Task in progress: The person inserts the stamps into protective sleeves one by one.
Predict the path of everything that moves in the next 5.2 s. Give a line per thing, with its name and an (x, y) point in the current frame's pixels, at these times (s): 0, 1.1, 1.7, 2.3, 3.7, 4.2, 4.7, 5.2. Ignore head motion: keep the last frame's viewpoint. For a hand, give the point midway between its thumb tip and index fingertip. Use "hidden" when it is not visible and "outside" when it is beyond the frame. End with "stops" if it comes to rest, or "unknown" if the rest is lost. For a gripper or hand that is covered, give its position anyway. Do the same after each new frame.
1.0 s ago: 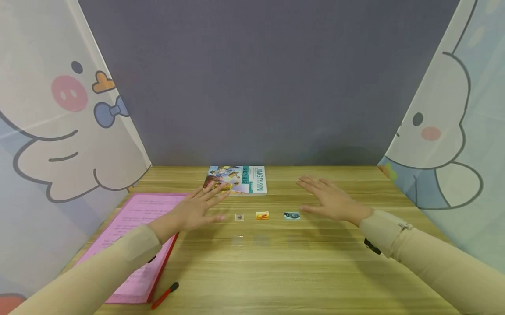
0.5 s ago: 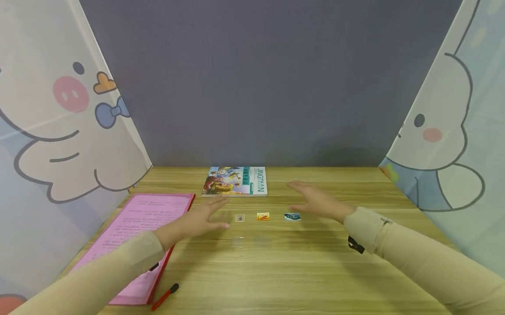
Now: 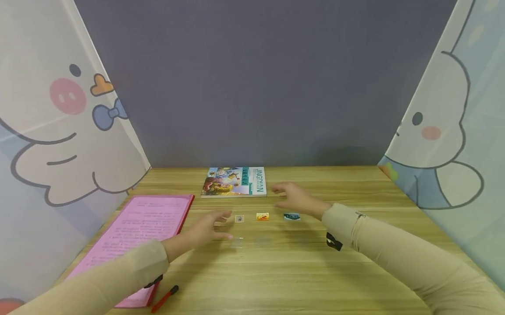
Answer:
small beige stamp: (239, 219) (239, 218) (239, 218) (239, 218) (241, 190) (256, 175) (268, 166) (279, 161)
clear plastic stamp sleeve: (238, 242) (239, 241) (238, 241) (238, 241) (235, 217) (244, 192) (253, 182) (261, 174)
left hand: (229, 228) (234, 244) (234, 246) (233, 247) (235, 221) (243, 198) (250, 187) (260, 175)
right hand: (272, 199) (240, 217) (240, 222) (239, 222) (239, 188) (255, 173) (268, 163) (280, 159)

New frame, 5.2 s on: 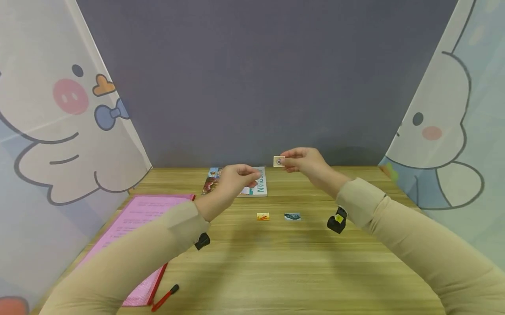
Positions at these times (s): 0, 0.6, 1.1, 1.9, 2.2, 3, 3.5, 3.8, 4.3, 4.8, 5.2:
small beige stamp: (279, 161) (279, 160) (279, 161) (277, 164) (276, 165) (273, 167) (273, 170) stops
right hand: (280, 159) (282, 160) (282, 162) (280, 164) (279, 165) (277, 169) (276, 171) stops

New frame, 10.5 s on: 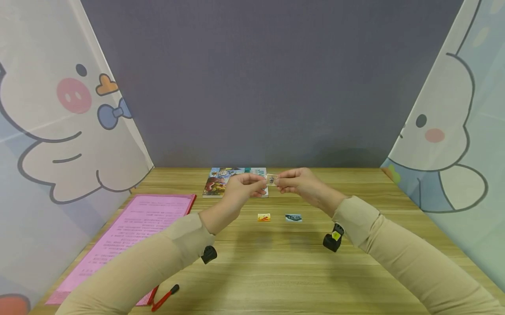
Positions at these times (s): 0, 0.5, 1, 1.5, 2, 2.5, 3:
small beige stamp: (271, 180) (272, 180) (270, 178) (268, 178) (268, 180) (260, 182) (255, 185)
clear plastic stamp sleeve: (269, 180) (270, 180) (269, 178) (267, 178) (267, 180) (260, 182) (255, 185)
left hand: (266, 183) (266, 183) (264, 182) (262, 182) (262, 182) (254, 182) (249, 187)
right hand: (275, 183) (275, 184) (275, 181) (274, 178) (273, 180) (265, 181) (260, 185)

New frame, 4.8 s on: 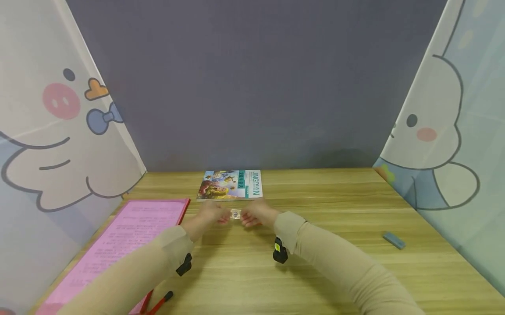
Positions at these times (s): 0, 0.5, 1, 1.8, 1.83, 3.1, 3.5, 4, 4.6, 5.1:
left hand: (228, 219) (226, 227) (226, 227) (226, 229) (226, 229) (230, 228) (246, 239) (257, 249) (259, 255) (259, 258)
right hand: (238, 220) (236, 225) (236, 227) (237, 228) (237, 228) (253, 213) (258, 216) (261, 221) stops

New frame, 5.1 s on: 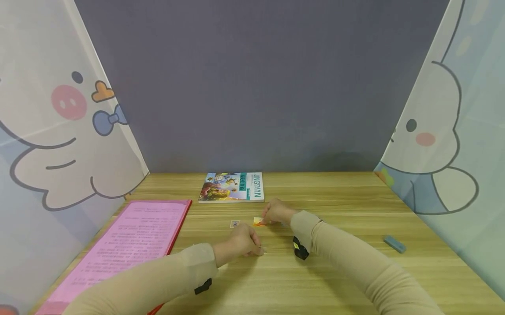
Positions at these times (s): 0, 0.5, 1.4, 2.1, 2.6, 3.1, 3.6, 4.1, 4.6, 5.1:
yellow and orange stamp: (259, 221) (258, 221) (262, 202) (268, 182) (267, 177) (267, 178) (266, 180) stops
clear plastic stamp sleeve: (261, 251) (255, 248) (260, 212) (257, 191) (256, 185) (256, 182) stops
left hand: (259, 259) (258, 255) (261, 221) (258, 197) (256, 190) stops
right hand: (261, 225) (260, 223) (261, 201) (268, 179) (269, 177) (269, 177) (269, 180) stops

